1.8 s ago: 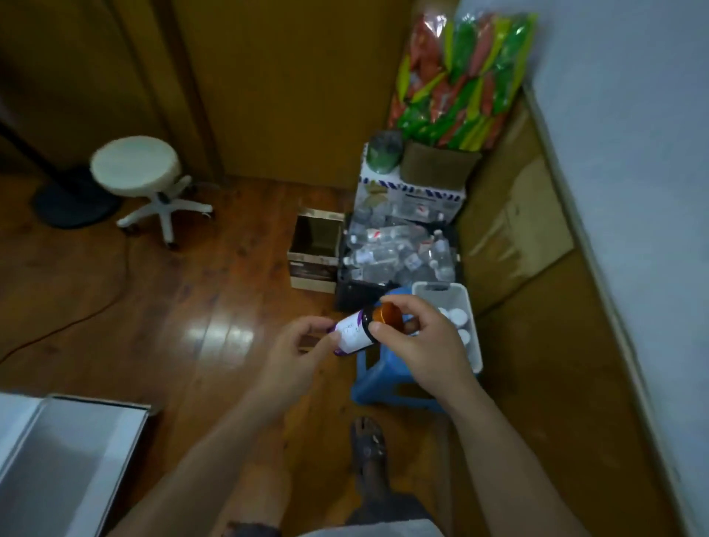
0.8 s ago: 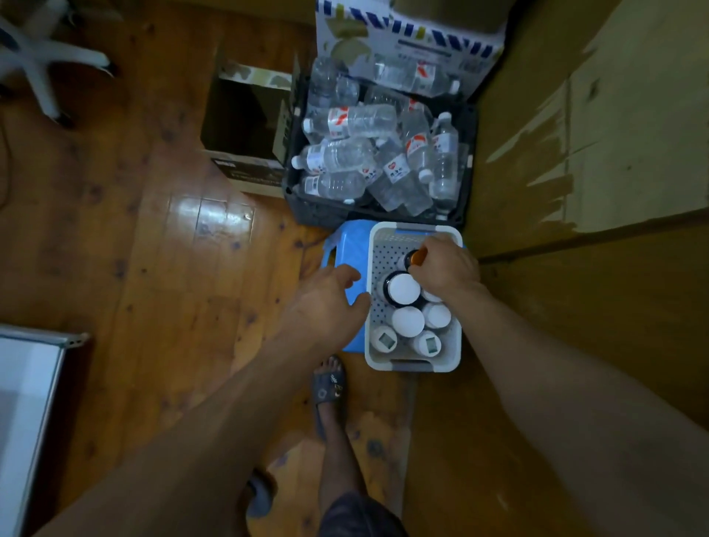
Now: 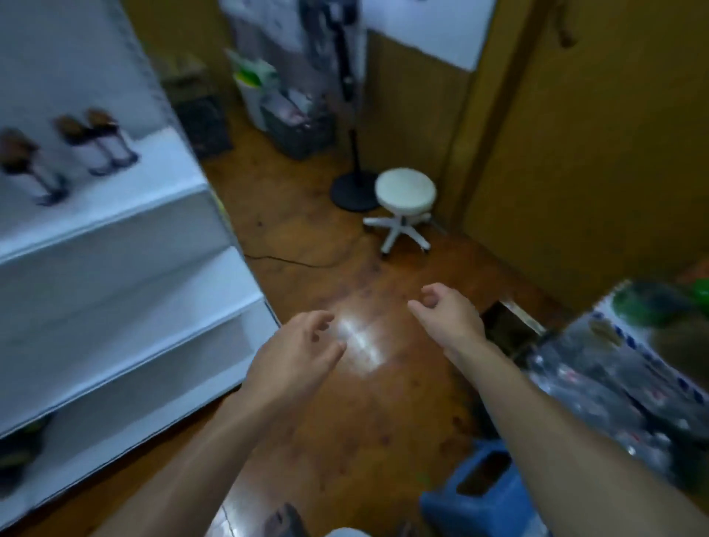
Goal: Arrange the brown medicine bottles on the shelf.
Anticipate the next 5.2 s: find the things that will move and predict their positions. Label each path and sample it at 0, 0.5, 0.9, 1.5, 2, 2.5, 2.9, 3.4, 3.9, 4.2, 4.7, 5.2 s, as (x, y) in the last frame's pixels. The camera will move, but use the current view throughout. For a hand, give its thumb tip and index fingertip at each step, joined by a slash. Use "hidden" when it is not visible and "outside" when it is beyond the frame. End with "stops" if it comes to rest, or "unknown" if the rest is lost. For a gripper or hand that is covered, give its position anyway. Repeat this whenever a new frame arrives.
brown medicine bottle with orange cap and purple-white label: (112, 137) (112, 137) (106, 136) (130, 146) (7, 188) outside outside outside outside outside outside outside
left hand: (349, 337)/(339, 312) (15, 270)/(4, 245) (7, 197)/outside (34, 175)/(23, 166) outside outside outside outside outside outside outside outside
right hand: (407, 299)/(419, 289) (89, 192)/(110, 172) (54, 132)/(61, 118) (81, 122)/(89, 104) outside outside outside outside outside outside outside outside

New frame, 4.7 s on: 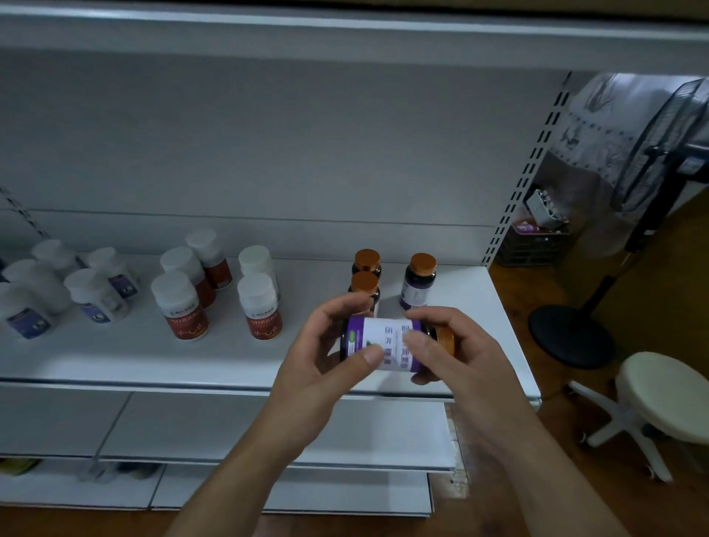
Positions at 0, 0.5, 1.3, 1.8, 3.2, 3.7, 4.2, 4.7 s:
brown medicine bottle with orange cap and purple-white label: (395, 343) (396, 338) (395, 340) (370, 333) (334, 284) stops
brown medicine bottle with orange cap and purple-white label: (418, 280) (418, 280) (418, 280) (418, 280) (430, 312) (388, 332) (365, 338) (387, 342)
left hand: (380, 348)/(371, 307) (381, 338)/(370, 309) (372, 338)/(375, 322) (386, 339)/(376, 320) (352, 308)/(340, 282) (348, 360)/(334, 321) (399, 372)/(369, 306) (390, 373)/(362, 304)
right hand: (414, 337)/(411, 313) (409, 338)/(411, 308) (411, 338)/(413, 291) (405, 299)/(402, 283) (415, 318)/(431, 297) (375, 341)/(388, 309) (340, 374)/(360, 294) (412, 337)/(404, 306)

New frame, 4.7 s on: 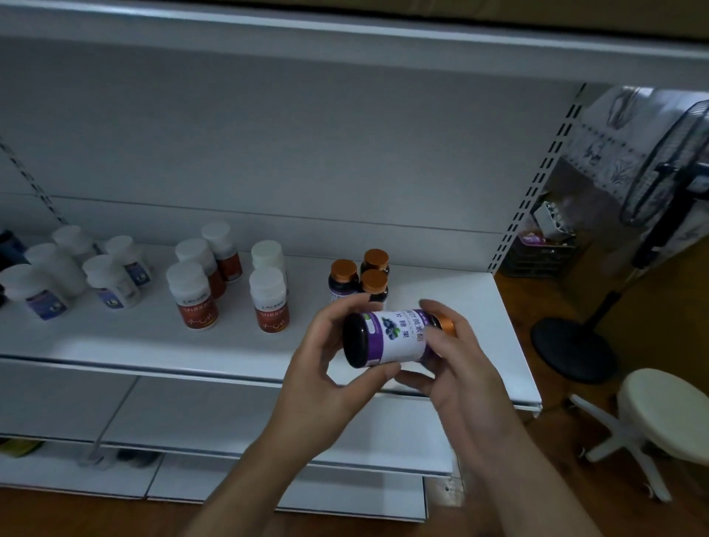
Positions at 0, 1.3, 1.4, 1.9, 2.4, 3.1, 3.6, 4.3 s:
brown medicine bottle with orange cap and purple-white label: (395, 337) (395, 339) (399, 342) (406, 340) (403, 341) (402, 339) (398, 340) (343, 341)
left hand: (397, 365)/(373, 298) (381, 334)/(370, 302) (390, 359)/(371, 295) (383, 355)/(377, 309) (383, 331)/(377, 309) (372, 329)/(378, 310) (374, 334)/(379, 308) (359, 362)/(340, 324)
right hand: (419, 332)/(412, 303) (414, 354)/(410, 317) (425, 343)/(412, 317) (417, 336)/(424, 308) (406, 347)/(418, 309) (402, 348)/(416, 305) (403, 342)/(420, 302) (383, 319)/(392, 299)

